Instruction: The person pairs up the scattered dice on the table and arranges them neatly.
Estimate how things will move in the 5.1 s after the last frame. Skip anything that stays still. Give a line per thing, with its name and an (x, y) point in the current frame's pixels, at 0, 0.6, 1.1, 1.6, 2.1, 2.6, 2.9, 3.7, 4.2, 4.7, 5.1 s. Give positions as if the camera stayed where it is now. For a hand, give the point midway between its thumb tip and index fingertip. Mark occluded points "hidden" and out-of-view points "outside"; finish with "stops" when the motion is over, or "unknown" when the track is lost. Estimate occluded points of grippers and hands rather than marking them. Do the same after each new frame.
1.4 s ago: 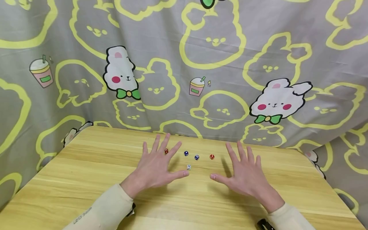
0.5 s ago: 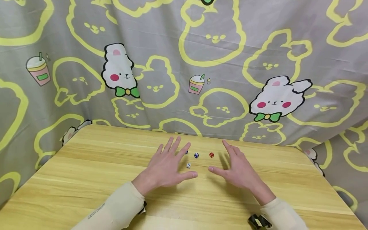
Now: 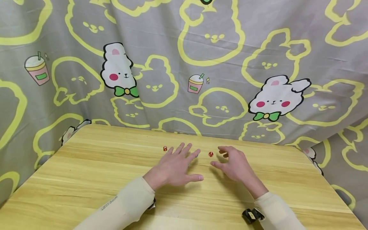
red die: (210, 154) (210, 154) (210, 154) (210, 154) (210, 154) (210, 157) (209, 159) (206, 164) (201, 171) (195, 181) (190, 190)
right hand: (216, 155) (214, 154) (213, 156) (212, 158) (212, 157) (211, 160) (210, 162) (207, 167) (202, 174) (194, 185) (189, 196)

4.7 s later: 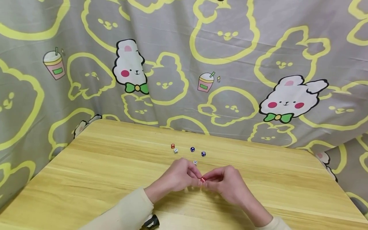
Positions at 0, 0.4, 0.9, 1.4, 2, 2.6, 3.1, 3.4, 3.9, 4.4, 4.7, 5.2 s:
red die: (203, 180) (198, 189) (195, 195) stops
left hand: (201, 185) (196, 194) (195, 200) stops
right hand: (202, 184) (197, 195) (195, 201) stops

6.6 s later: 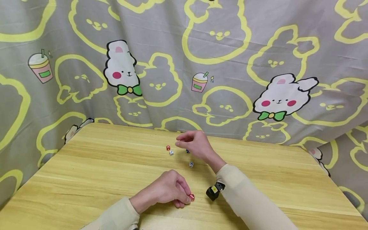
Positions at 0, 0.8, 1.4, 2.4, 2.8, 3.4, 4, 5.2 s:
red die: (168, 148) (168, 148) (168, 148) (168, 148) (167, 148) (167, 144) (171, 137) (181, 143)
right hand: (176, 142) (172, 143) (168, 146) (167, 149) (166, 149) (166, 146) (170, 139) (181, 145)

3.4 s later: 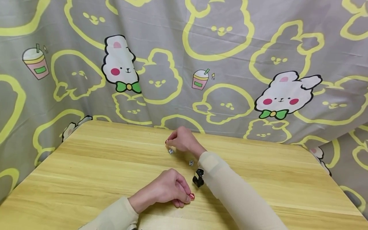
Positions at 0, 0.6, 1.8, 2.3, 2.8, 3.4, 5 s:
red die: (167, 142) (171, 136) (182, 142) (190, 146) (196, 153) (201, 163) (196, 195)
right hand: (166, 144) (170, 138) (181, 144) (189, 148) (194, 156) (200, 166) (196, 198)

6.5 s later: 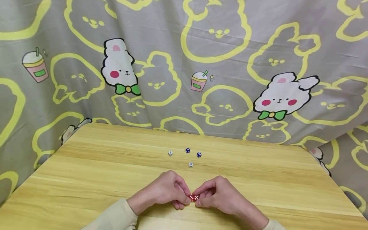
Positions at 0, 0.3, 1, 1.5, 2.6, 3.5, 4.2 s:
left hand: (190, 202) (190, 202) (188, 199) (183, 184) (169, 154) stops

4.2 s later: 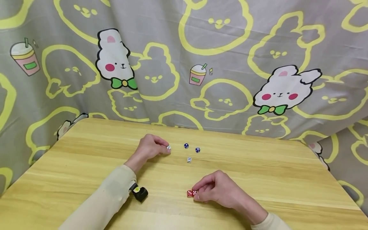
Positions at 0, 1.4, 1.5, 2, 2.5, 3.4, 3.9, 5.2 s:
white die: (168, 148) (168, 148) (168, 148) (169, 150) (176, 155) (186, 173) (188, 177) (188, 179)
left hand: (169, 150) (168, 151) (168, 151) (170, 152) (176, 158) (187, 177) (190, 182) (189, 184)

